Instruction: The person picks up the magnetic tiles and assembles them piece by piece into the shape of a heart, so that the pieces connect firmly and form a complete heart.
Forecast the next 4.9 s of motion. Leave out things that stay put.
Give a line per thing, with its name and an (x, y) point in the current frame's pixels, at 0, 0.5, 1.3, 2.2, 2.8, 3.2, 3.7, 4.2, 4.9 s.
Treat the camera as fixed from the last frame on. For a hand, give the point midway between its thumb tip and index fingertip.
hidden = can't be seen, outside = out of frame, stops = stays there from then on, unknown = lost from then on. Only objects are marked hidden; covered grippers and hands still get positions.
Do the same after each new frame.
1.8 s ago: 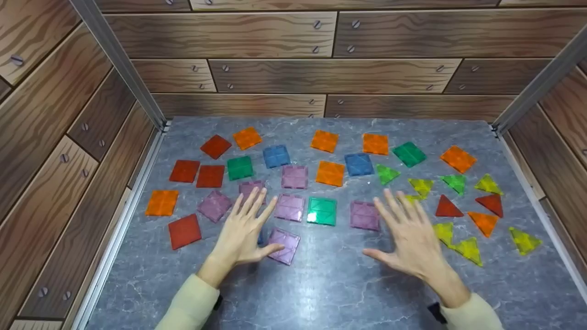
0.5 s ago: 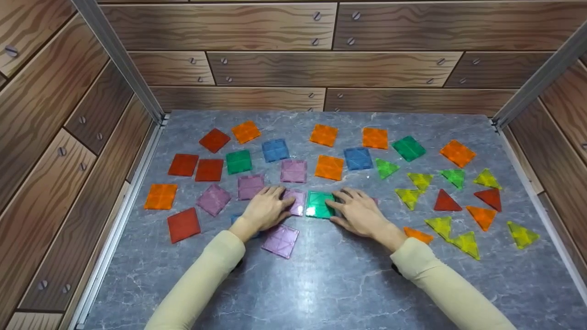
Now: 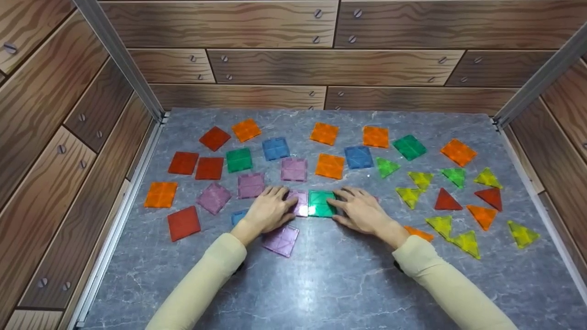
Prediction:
purple square magnetic tile: (296, 203) (300, 202) (300, 202) (300, 202) (309, 204) stops
green square magnetic tile: (322, 204) (324, 203) (324, 204) (331, 201) (338, 204) stops
purple square magnetic tile: (282, 240) (284, 241) (299, 231) (305, 228) (310, 231) stops
purple square magnetic tile: hidden hidden hidden (363, 226) (338, 232) stops
orange square magnetic tile: (330, 166) (330, 166) (330, 166) (330, 166) (330, 166) (330, 166) (328, 166) (329, 170) (335, 177)
left hand: (304, 211) (298, 239) (313, 233) (319, 232) (324, 234) stops
right hand: (337, 211) (339, 211) (339, 211) (367, 233) (343, 242) (342, 229) (335, 181) (334, 180) (343, 186)

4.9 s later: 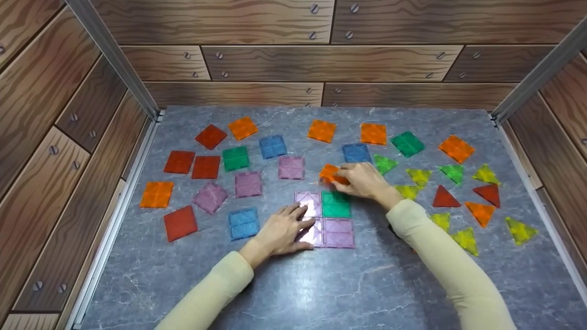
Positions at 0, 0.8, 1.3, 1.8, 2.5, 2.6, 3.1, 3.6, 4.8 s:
purple square magnetic tile: (291, 167) (291, 167) (291, 167) (291, 167) (295, 167) (295, 167) (296, 169) (294, 177) (310, 185)
left hand: (323, 235) (323, 235) (323, 235) (317, 220) (306, 172) (307, 171) (308, 174) (307, 175) (321, 186)
right hand: (341, 184) (350, 175) (344, 186) (349, 187) stops

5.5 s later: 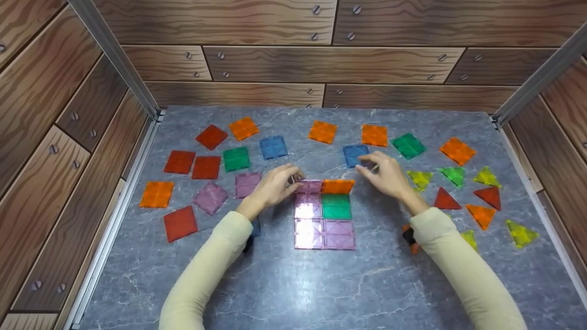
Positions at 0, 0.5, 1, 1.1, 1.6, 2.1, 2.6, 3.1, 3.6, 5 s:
blue square magnetic tile: (356, 156) (355, 156) (354, 156) (356, 158) (369, 169) (367, 200) (354, 199) stops
left hand: (312, 186) (311, 187) (312, 187) (312, 187) (312, 187) (312, 186) (312, 186) (312, 185) (295, 157) (291, 161)
right hand: (362, 169) (360, 159) (357, 161) (359, 163) (372, 174) (376, 196) (365, 199) stops

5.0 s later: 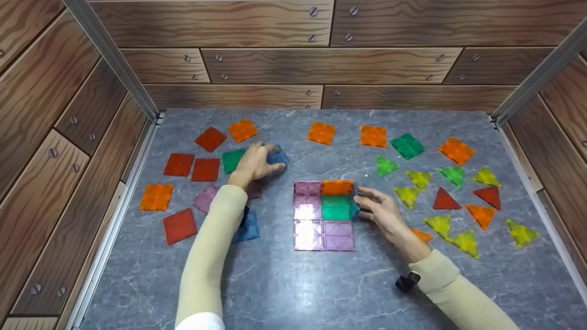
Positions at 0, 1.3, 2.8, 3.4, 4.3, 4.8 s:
purple square magnetic tile: (307, 207) (307, 207) (307, 207) (306, 207) (298, 200) (298, 200)
green square magnetic tile: (336, 208) (336, 208) (336, 208) (334, 207) (326, 200) (326, 200)
purple square magnetic tile: (308, 236) (308, 236) (308, 236) (306, 234) (298, 226) (298, 226)
purple square magnetic tile: (338, 236) (338, 236) (338, 236) (336, 235) (328, 227) (328, 227)
orange square magnetic tile: (337, 188) (337, 188) (337, 188) (335, 187) (327, 180) (327, 180)
purple square magnetic tile: (307, 188) (307, 188) (307, 188) (306, 187) (298, 180) (298, 180)
blue square magnetic tile: (353, 201) (354, 201) (353, 200) (353, 200) (344, 192) (344, 192)
blue square magnetic tile: (277, 158) (287, 201) (291, 203) (290, 203) (282, 195) (282, 195)
left hand: (290, 163) (301, 192) (302, 193) (303, 190) (294, 184) (294, 184)
right hand: (362, 196) (362, 195) (361, 196) (360, 195) (361, 169) (374, 150)

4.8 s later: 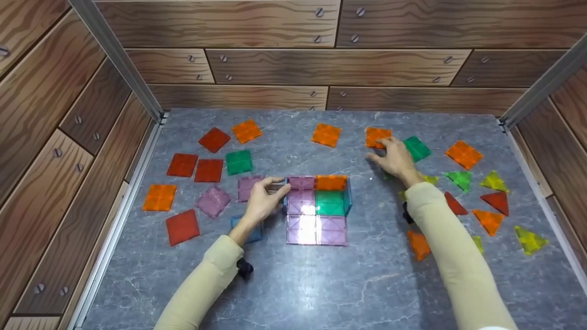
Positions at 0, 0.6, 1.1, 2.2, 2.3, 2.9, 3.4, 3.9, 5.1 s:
purple square magnetic tile: (301, 203) (301, 203) (301, 203) (301, 203) (301, 203) (301, 203) (316, 199) stops
green square magnetic tile: (329, 203) (329, 203) (329, 203) (329, 203) (329, 203) (329, 203) (344, 201) stops
purple square magnetic tile: (302, 229) (302, 229) (302, 229) (302, 229) (302, 229) (302, 229) (316, 226) stops
purple square magnetic tile: (331, 230) (331, 230) (331, 230) (331, 230) (331, 230) (331, 230) (346, 228) stops
orange square magnetic tile: (330, 182) (330, 182) (330, 182) (330, 182) (330, 182) (330, 182) (345, 180) stops
purple square magnetic tile: (301, 182) (301, 182) (301, 182) (301, 182) (301, 182) (301, 182) (316, 180) stops
blue square magnetic tile: (348, 196) (348, 196) (348, 196) (348, 196) (348, 196) (348, 196) (362, 194) stops
blue square magnetic tile: (285, 198) (285, 198) (285, 198) (285, 198) (285, 198) (285, 198) (301, 195) stops
orange square magnetic tile: (378, 138) (358, 152) (354, 159) (357, 229) (355, 227) (351, 225) (366, 224) stops
left hand: (297, 187) (298, 187) (297, 187) (298, 187) (298, 187) (299, 187) (312, 184) (293, 180) (264, 179)
right hand: (378, 153) (361, 164) (356, 166) (361, 221) (360, 219) (359, 214) (374, 213) stops

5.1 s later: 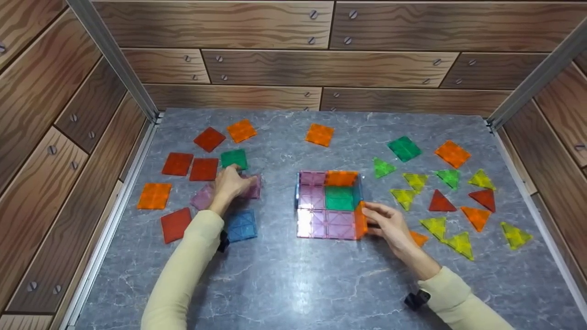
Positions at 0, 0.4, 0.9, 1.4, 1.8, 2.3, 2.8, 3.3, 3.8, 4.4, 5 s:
purple square magnetic tile: (312, 197) (312, 197) (312, 197) (312, 197) (312, 197) (312, 197) (312, 197) (300, 195) (299, 195) (298, 201) (302, 214)
green square magnetic tile: (339, 198) (339, 198) (339, 198) (339, 198) (339, 198) (339, 198) (339, 198) (325, 191) (325, 192) (320, 190) (309, 192)
purple square magnetic tile: (312, 224) (312, 224) (312, 224) (312, 224) (312, 224) (312, 224) (312, 224) (303, 221) (303, 221) (310, 225) (326, 223)
purple square magnetic tile: (341, 225) (341, 225) (341, 225) (341, 225) (341, 225) (341, 225) (341, 225) (331, 217) (331, 217) (333, 213) (334, 201)
orange square magnetic tile: (341, 179) (341, 179) (341, 179) (341, 179) (341, 179) (341, 179) (341, 179) (323, 172) (323, 172) (313, 171) (297, 179)
purple square magnetic tile: (312, 178) (312, 178) (312, 178) (312, 178) (312, 178) (312, 178) (312, 178) (297, 177) (296, 177) (290, 183) (289, 200)
blue square magnetic tile: (358, 191) (358, 191) (358, 191) (358, 191) (358, 191) (358, 191) (358, 191) (343, 183) (341, 182) (334, 176) (314, 174)
blue square magnetic tile: (297, 192) (297, 192) (297, 192) (297, 192) (297, 192) (297, 192) (297, 192) (284, 189) (284, 192) (285, 203) (295, 226)
orange square magnetic tile: (360, 220) (360, 220) (360, 220) (360, 220) (361, 220) (361, 220) (361, 220) (350, 211) (348, 209) (348, 199) (340, 182)
purple square magnetic tile: (249, 187) (251, 186) (255, 186) (267, 197) (282, 215) (297, 219) (296, 218) (288, 219) (288, 219) (297, 227) (324, 239)
left hand: (258, 177) (263, 182) (266, 184) (280, 192) (294, 209) (307, 211) (306, 200) (296, 201) (291, 176) (292, 187) (295, 209)
right hand: (369, 209) (369, 208) (369, 209) (369, 209) (369, 209) (369, 209) (368, 202) (355, 192) (360, 211) (361, 202) (356, 182)

